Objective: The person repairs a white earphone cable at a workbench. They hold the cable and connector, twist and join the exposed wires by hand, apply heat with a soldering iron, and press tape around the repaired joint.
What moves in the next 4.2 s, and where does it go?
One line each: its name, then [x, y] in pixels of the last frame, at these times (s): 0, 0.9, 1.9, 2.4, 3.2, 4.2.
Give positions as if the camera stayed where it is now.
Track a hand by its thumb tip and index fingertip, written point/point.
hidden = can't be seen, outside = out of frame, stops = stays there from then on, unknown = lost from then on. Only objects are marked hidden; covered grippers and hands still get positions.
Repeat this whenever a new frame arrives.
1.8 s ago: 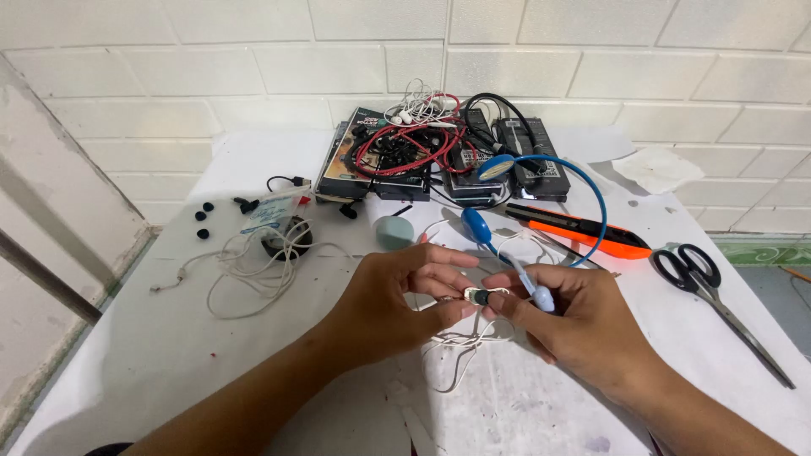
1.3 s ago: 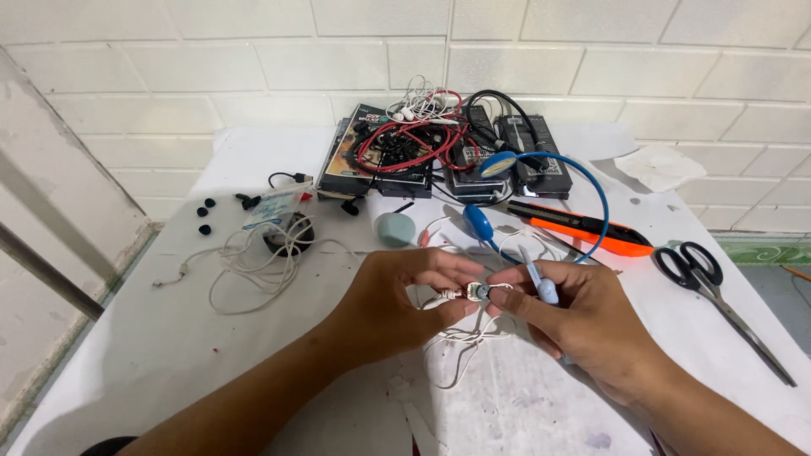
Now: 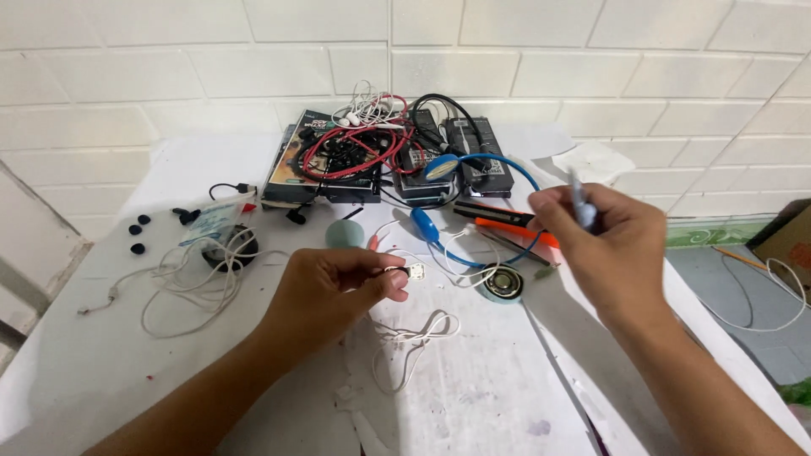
white earphone cable with square connector: [412, 274] [458, 367] [419, 271] [412, 264] [392, 258] [391, 205]
light blue craft knife: [582, 208] [524, 253] [493, 245] [499, 295] [509, 379] [509, 379]
left hand: [396, 286]/[401, 269] [433, 377]/[447, 358] [401, 287]/[411, 272] [396, 279]/[403, 261] [376, 271]/[387, 247] [376, 217]/[382, 196]
right hand: [539, 203]/[542, 199] [492, 264]/[497, 258] [511, 251]/[500, 287] [478, 299]/[477, 296] [560, 322]/[558, 322] [540, 439]/[520, 412]

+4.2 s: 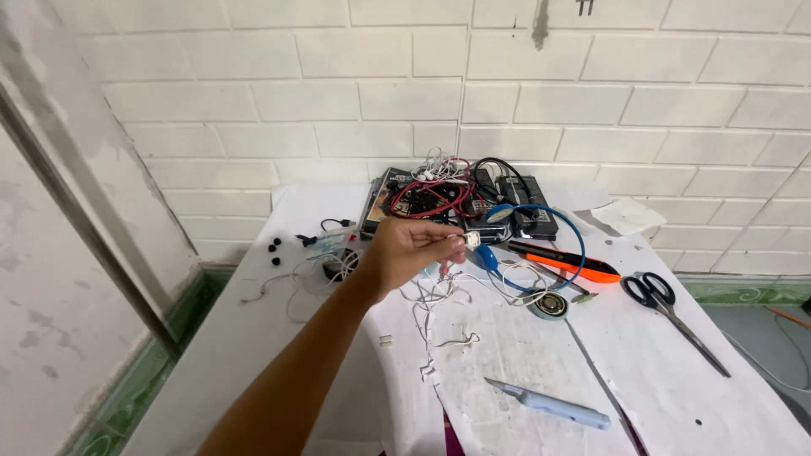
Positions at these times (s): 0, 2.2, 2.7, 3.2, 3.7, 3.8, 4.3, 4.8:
white earphone cable with square connector: [469, 241] [468, 265] [476, 293] [502, 262] [504, 257] [483, 262] [473, 258] [474, 257]
orange and black utility knife: [568, 262] [568, 262] [568, 262] [568, 262] [568, 262] [568, 262] [568, 262] [544, 255]
left hand: [459, 248]/[462, 234] [456, 275]/[463, 263] [464, 304]/[470, 293] [486, 265]/[493, 252] [499, 268]/[492, 268] [475, 266]/[475, 256] [462, 263]/[465, 251] [463, 261]/[467, 249]
right hand: outside/[566, 431] [490, 443]/[471, 419] [584, 226]/[579, 226] [574, 251]/[570, 245] [581, 244]/[577, 241] [582, 243]/[578, 239] [577, 252]/[574, 244] [551, 272]/[550, 259]

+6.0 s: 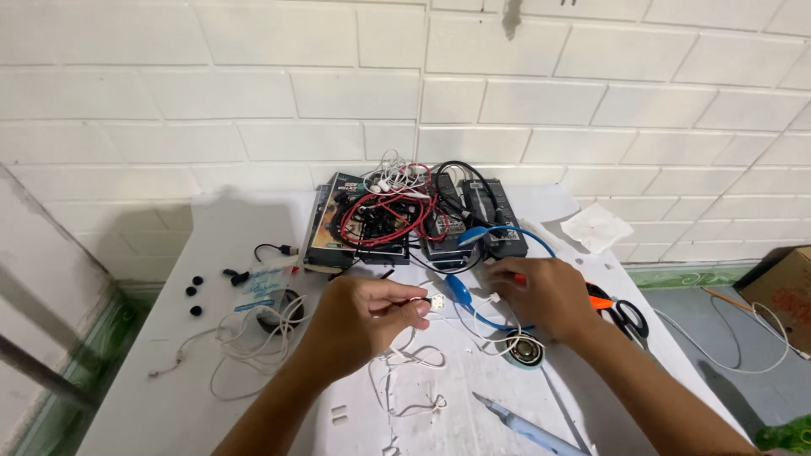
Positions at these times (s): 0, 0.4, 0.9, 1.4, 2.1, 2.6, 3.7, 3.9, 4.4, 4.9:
white earphone cable with square connector: [433, 303] [427, 293] [417, 295] [416, 296] [415, 297] [410, 294] [367, 256] stops
thin looped white wire: [504, 337] [504, 337] [504, 337] [504, 337] [504, 337] [505, 331] [511, 318] [509, 319] [507, 326] [494, 328]
left hand: [422, 314]/[424, 300] [414, 306]/[415, 289] [404, 302]/[406, 291] [401, 304]/[404, 285] [401, 306]/[407, 292] [399, 302]/[401, 287] [352, 270]/[353, 251] [352, 269]/[354, 250] [353, 268]/[353, 249] [357, 270]/[359, 255]
right hand: [497, 288]/[491, 273] [492, 277]/[486, 270] [559, 317]/[542, 311] [527, 274]/[508, 272] [547, 326]/[533, 311] [544, 359]/[533, 341] [547, 304]/[549, 291] [546, 309]/[546, 293] [547, 314]/[544, 300] [430, 407]/[421, 379]

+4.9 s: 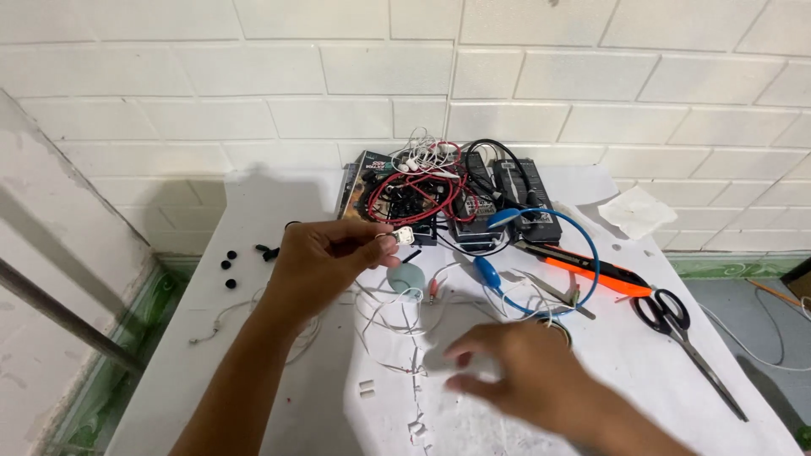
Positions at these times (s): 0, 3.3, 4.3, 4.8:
white earphone cable with square connector: [402, 237] [345, 183] [378, 198] [384, 209]
left hand: [387, 248]/[389, 233] [333, 198]/[336, 183] [366, 213]/[364, 198] [374, 223]/[372, 206]

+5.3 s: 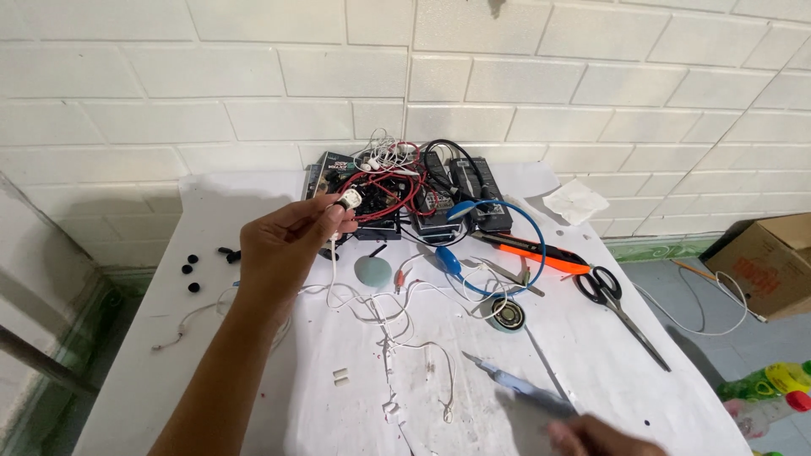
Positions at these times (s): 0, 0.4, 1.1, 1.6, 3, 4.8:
white earphone cable with square connector: [348, 201] [354, 201] [346, 196] [323, 183] [292, 259] [163, 271]
tangled white cable with frayed end: [203, 313] [203, 313] [203, 313] [203, 313] [265, 323] hidden
thin looped white wire: [489, 293] [495, 291] [521, 282] [517, 300] [485, 304] [485, 304]
left hand: [336, 218]/[334, 199] [340, 216]/[340, 199] [334, 214]/[332, 196] [310, 202]/[309, 183] [267, 268]/[275, 243] [178, 273]/[182, 248]
right hand: [550, 425]/[554, 436] [544, 312]/[547, 297] [611, 276]/[619, 263] [632, 352]/[640, 350] [283, 256]/[273, 247] unknown

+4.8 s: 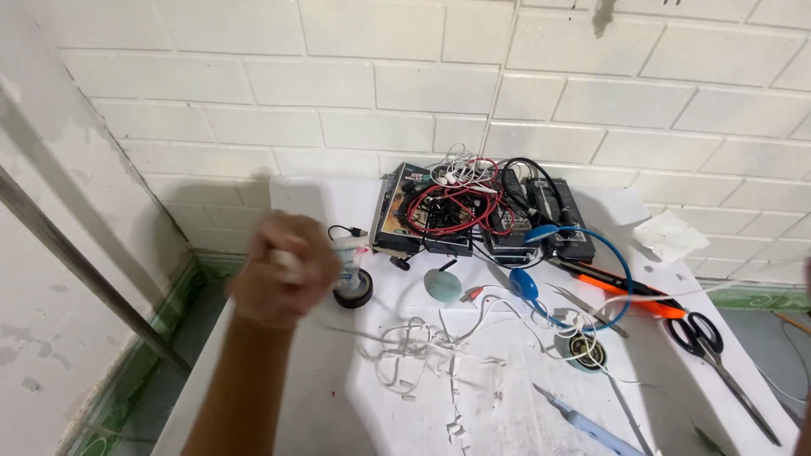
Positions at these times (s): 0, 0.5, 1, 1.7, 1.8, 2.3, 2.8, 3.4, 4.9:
white earphone cable with square connector: [286, 265] [244, 181] [441, 238] [506, 300] [502, 299] [500, 298] [500, 300] [500, 302] [505, 309]
tangled white cable with frayed end: hidden hidden hidden [546, 378] [548, 379] [544, 379] [543, 381] [543, 383] [533, 365]
left hand: [296, 268]/[304, 246] [235, 194]/[250, 174] [419, 249]/[426, 232] [491, 314]/[494, 300] [489, 313]/[492, 299] [485, 308]/[486, 290] [484, 308]/[485, 292] [486, 310]/[487, 296] [493, 320]/[495, 311]

